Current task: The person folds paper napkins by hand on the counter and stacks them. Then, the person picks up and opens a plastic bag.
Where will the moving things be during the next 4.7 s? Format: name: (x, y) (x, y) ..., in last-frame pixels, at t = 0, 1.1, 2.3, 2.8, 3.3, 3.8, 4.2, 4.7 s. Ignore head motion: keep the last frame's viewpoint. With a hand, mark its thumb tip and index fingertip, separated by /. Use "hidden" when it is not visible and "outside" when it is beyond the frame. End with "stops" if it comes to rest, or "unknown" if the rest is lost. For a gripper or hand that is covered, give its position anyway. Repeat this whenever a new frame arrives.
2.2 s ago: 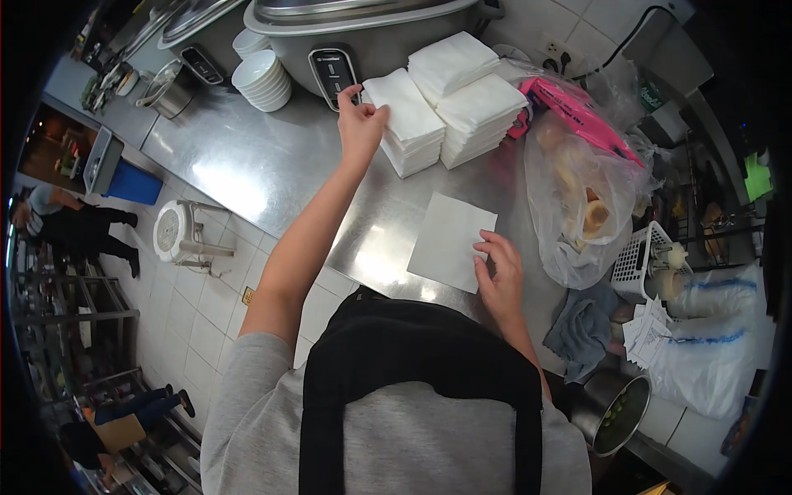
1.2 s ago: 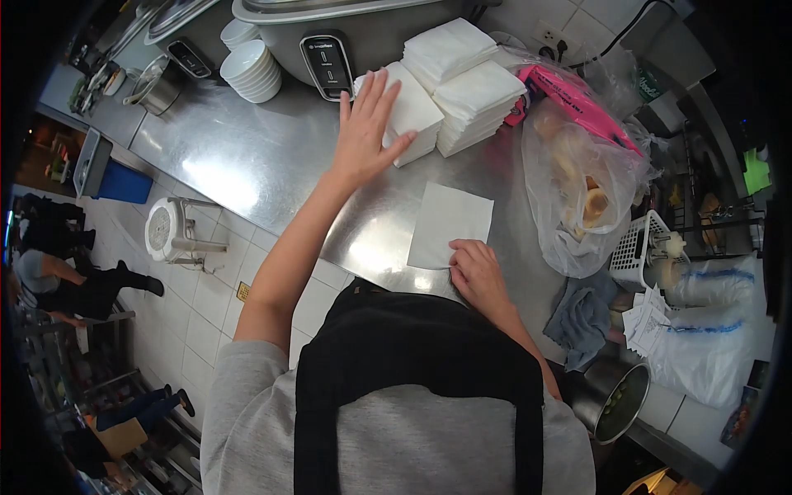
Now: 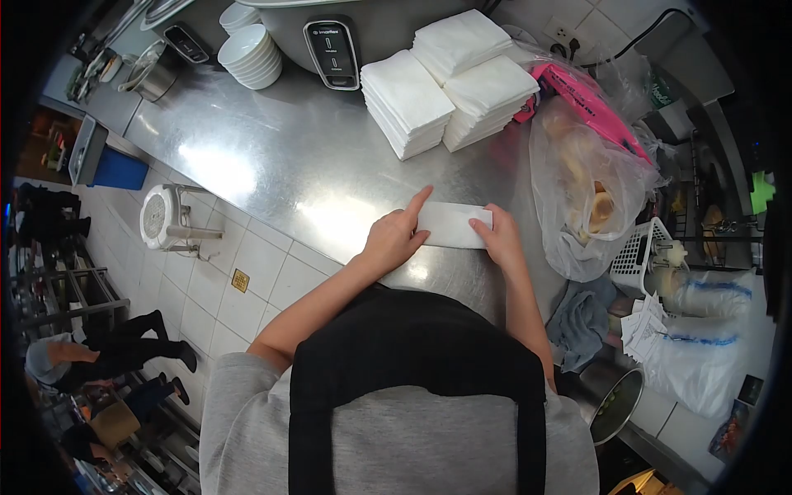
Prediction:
white paper napkin: (453, 225) (451, 225) (449, 213) (388, 134) (411, 82) stops
pink printed plastic bag: (584, 101) (584, 101) (584, 101) (584, 101) (584, 101) (584, 101) (587, 101) (621, 25)
left hand: (425, 231)/(426, 188) (425, 231)/(430, 205) (398, 240)/(407, 231) (386, 149)/(385, 135) (398, 79)/(362, 57) (413, 103)/(394, 65) (344, 142)/(319, 95) (300, 219)/(290, 184)
right hand: (471, 218)/(480, 212) (476, 210)/(485, 202) (470, 231)/(465, 214) (446, 238)/(447, 216) (454, 253)/(453, 236) (461, 245)/(461, 226) (636, 121)/(647, 107) unknown

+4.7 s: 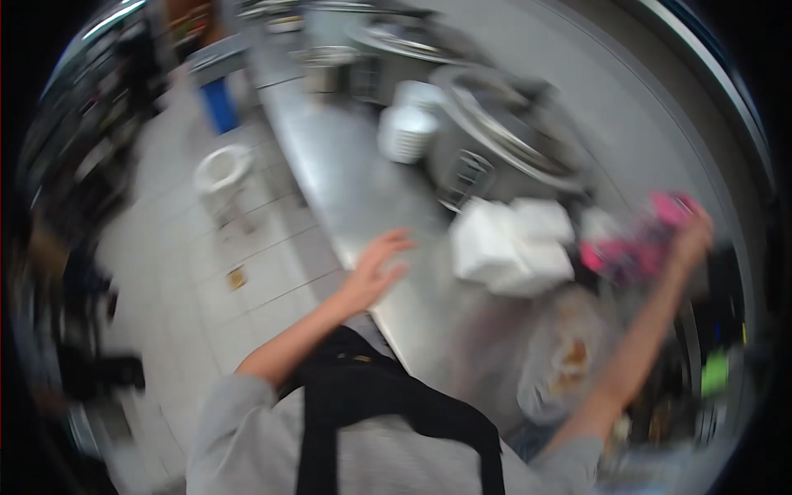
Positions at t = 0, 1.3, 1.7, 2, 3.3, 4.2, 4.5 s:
pink printed plastic bag: (641, 241) (226, 295) (282, 304) (289, 312) (408, 286) (397, 316) (396, 320)
left hand: (405, 264)/(412, 240) (150, 288)/(152, 278) (236, 245)/(246, 242) (268, 249)/(270, 242) (255, 258)/(323, 248) (296, 310)/(316, 306) (298, 318)/(311, 309)
right hand: (691, 208)/(690, 201) (239, 245)/(238, 252) (272, 289)/(270, 257) (302, 279)/(295, 262) (421, 329)/(421, 307) (396, 323)/(398, 303) (396, 324)/(398, 304)

